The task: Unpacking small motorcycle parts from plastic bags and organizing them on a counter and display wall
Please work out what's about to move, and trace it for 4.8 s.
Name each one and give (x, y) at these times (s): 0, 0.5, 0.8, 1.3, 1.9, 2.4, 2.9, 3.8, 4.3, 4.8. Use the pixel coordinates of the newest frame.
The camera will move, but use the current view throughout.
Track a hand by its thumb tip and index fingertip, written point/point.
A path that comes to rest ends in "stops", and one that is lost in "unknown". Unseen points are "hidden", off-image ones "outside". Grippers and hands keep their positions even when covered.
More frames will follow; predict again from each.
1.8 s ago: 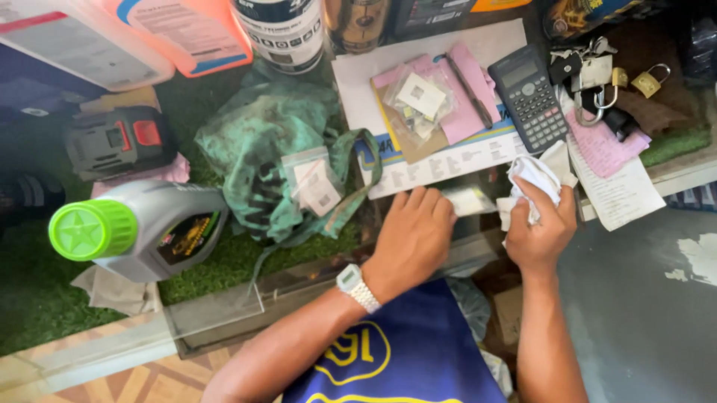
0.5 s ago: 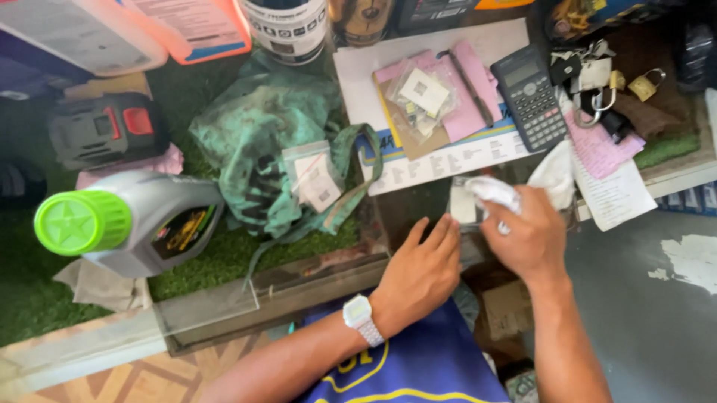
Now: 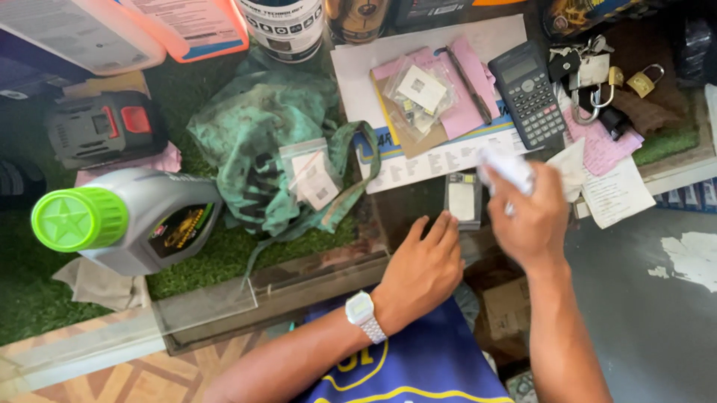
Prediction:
white wiping cloth: (515, 176) (505, 212) (510, 212) (532, 202) (525, 195) (538, 182) (504, 177) (507, 178) (537, 187) (539, 187)
small clear parts bag with white label: (463, 200) (466, 192) (463, 193) (482, 210) (464, 94) stops
small clear parts bag with QR label: (314, 178) (314, 178) (314, 178) (314, 178) (408, 186) (487, 193) (441, 169) (455, 173) (460, 180) (474, 189)
left hand: (463, 260)/(458, 233) (457, 256)/(460, 228) (458, 244)/(465, 215) (469, 194)/(474, 184) (377, 146)/(358, 140) (478, 181)/(465, 179) (458, 220)/(456, 193) (447, 220)/(451, 191) (445, 199)/(452, 186) (465, 181)/(459, 175)
right hand: (496, 188)/(484, 175) (472, 234)/(468, 230) (482, 236)/(478, 233) (523, 218)/(510, 208) (525, 213)/(510, 200) (530, 198)/(519, 187) (455, 184)/(456, 168) (484, 195)/(481, 192) (519, 194)/(515, 183) (521, 190)/(521, 179)

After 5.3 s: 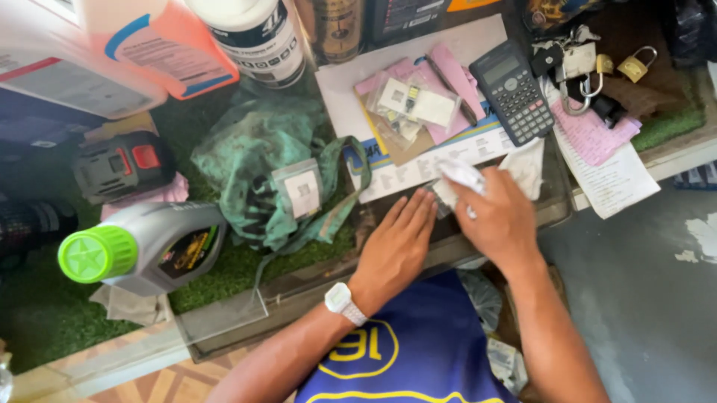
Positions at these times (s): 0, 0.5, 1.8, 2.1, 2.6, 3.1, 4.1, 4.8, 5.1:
white wiping cloth: (476, 177) (498, 180) (532, 170) (531, 171) (523, 173) (521, 175) (493, 151) (479, 146) (506, 130)
small clear parts bag with QR label: (445, 194) (450, 186) (445, 156) (406, 82) (400, 102) stops
small zip bag with QR label: (301, 191) (301, 191) (301, 191) (301, 191) (306, 191) (466, 171) (450, 183) (451, 177) (454, 177)
left hand: (424, 235)/(436, 206) (430, 235)/(435, 204) (454, 150)/(443, 154) (450, 104)/(437, 94) (309, 182)/(296, 173) (469, 195)/(466, 198) (449, 240)/(452, 205) stops
right hand: (462, 193)/(453, 186) (482, 201)/(475, 187) (521, 182)/(509, 166) (517, 183)/(508, 169) (515, 182)/(503, 168) (512, 185)/(502, 170) (474, 160)/(464, 157) (467, 150)/(455, 149) (495, 143)/(479, 131)

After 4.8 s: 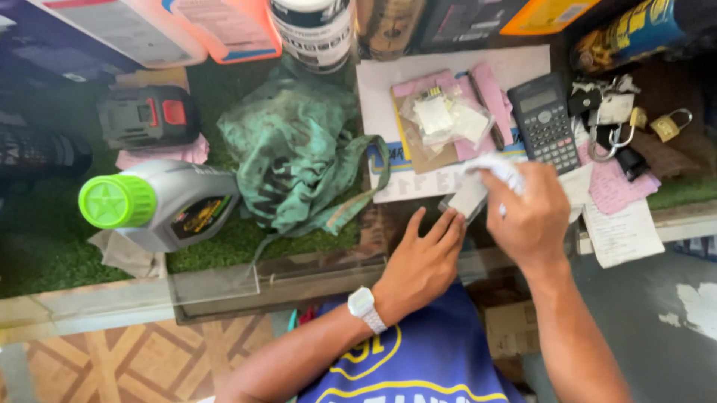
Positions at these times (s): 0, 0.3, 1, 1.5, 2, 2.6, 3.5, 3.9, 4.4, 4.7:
white wiping cloth: (504, 175) (535, 165) (499, 206) (500, 217) (553, 227) (571, 217) (511, 216) (517, 217) (551, 225) (524, 248)
small zip bag with QR label: (467, 197) (470, 197) (472, 189) (479, 193) (497, 200) (491, 215) (475, 205) (472, 205) (487, 214) (483, 218)
left hand: (455, 256)/(466, 224) (456, 256)/(466, 223) (456, 251)/(466, 223) (461, 251)/(470, 223) (492, 231)/(492, 227) (471, 225)/(471, 199) (462, 248)/(465, 218) (464, 237)/(459, 225) (456, 232)/(462, 227) (457, 231)/(460, 229)
right hand: (491, 176)/(480, 172) (520, 174)/(508, 160) (484, 220)/(476, 215) (489, 231)/(479, 225) (533, 229)/(524, 218) (543, 219)/(541, 203) (488, 224)/(477, 214) (487, 225)/(480, 213) (512, 229)/(510, 213) (491, 253)/(488, 242)

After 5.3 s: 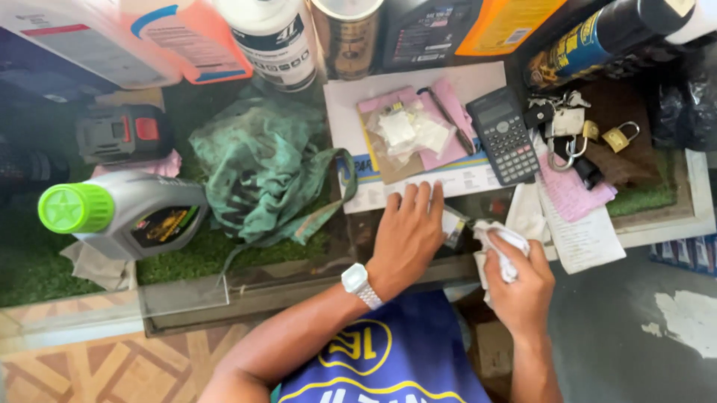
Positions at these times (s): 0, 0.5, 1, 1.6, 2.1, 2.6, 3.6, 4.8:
white wiping cloth: (504, 249) (496, 236) (460, 230) (441, 232) stops
small clear parts bag with QR label: (397, 127) (397, 127) (397, 127) (397, 127) (397, 127) (397, 127) (414, 159) (366, 179)
small zip bag with QR label: (451, 226) (439, 196) (341, 143) (321, 160) (336, 154) (339, 149) (302, 160) (293, 172)
left hand: (440, 227)/(434, 204) (434, 208)/(430, 206) (352, 152)/(343, 140) (282, 175)/(275, 172) (338, 166)/(334, 146) (323, 172)/(326, 169) (298, 163)/(295, 151) (287, 166)/(280, 157)
right hand: (492, 251)/(488, 234) (487, 236)/(490, 218) (448, 251)/(446, 218) (354, 216)/(351, 195) (336, 175)/(336, 172) (334, 174)/(332, 162) (361, 169)/(373, 152) (313, 171)/(301, 165)

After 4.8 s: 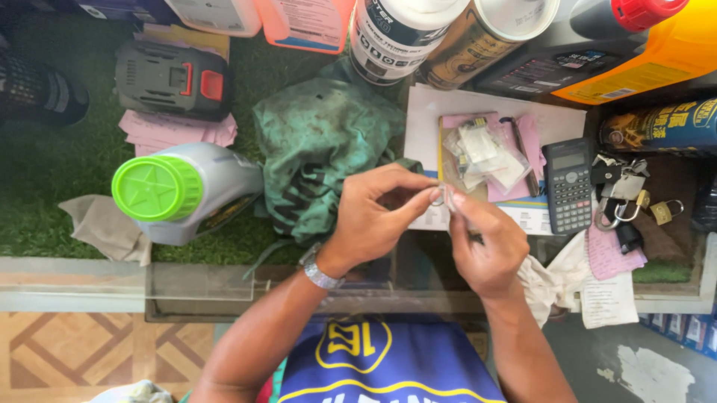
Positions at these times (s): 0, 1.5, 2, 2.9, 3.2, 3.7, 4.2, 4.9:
small clear parts bag with QR label: (447, 199) (462, 190) (458, 185) (442, 181) (450, 176) (432, 178) (421, 185) (422, 188)
small zip bag with QR label: (439, 197) (442, 186) (433, 191) (431, 189) (438, 183) (425, 183) (415, 192) (413, 195)
left hand: (440, 191)/(438, 180) (440, 191)/(442, 182) (437, 195)/(439, 188) (434, 192)/(435, 187) (437, 193)/(437, 189) (436, 198)/(440, 197) (421, 182)/(420, 178) (420, 187)/(418, 181)
right hand: (451, 197)/(450, 191) (461, 200)/(475, 169) (454, 197)/(466, 183) (449, 191)/(456, 187) (453, 190)/(446, 195) (437, 205)/(434, 208) (494, 175)/(526, 153) (496, 188)/(527, 173)

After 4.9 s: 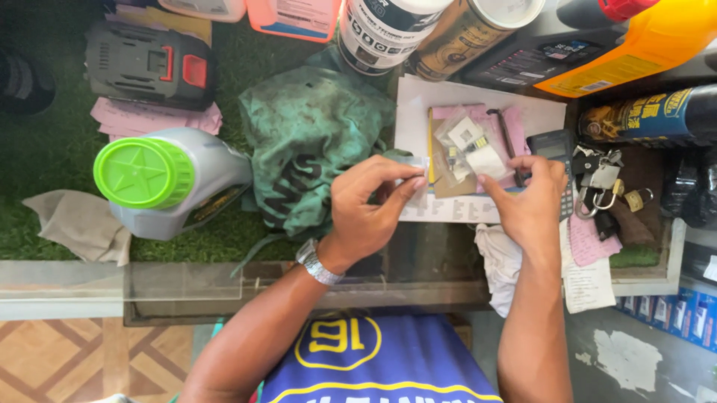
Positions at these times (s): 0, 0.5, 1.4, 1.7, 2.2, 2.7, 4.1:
small clear parts bag with white label: (486, 161) (464, 190) (430, 193) (420, 199) (418, 186) (414, 181) (417, 195)
clear packet with square white label: (465, 133) (465, 133) (465, 133) (465, 133) (465, 133) (458, 159) (426, 184)
left hand: (423, 174)/(422, 168) (435, 189)/(435, 184) (428, 185)/(428, 180) (419, 179)/(418, 174) stops
right hand: (486, 180)/(514, 165) (461, 186)/(480, 157) (438, 192)/(435, 192) (418, 208)/(430, 194) (468, 140)/(498, 121) (456, 156)/(467, 151) (431, 187)/(426, 190)

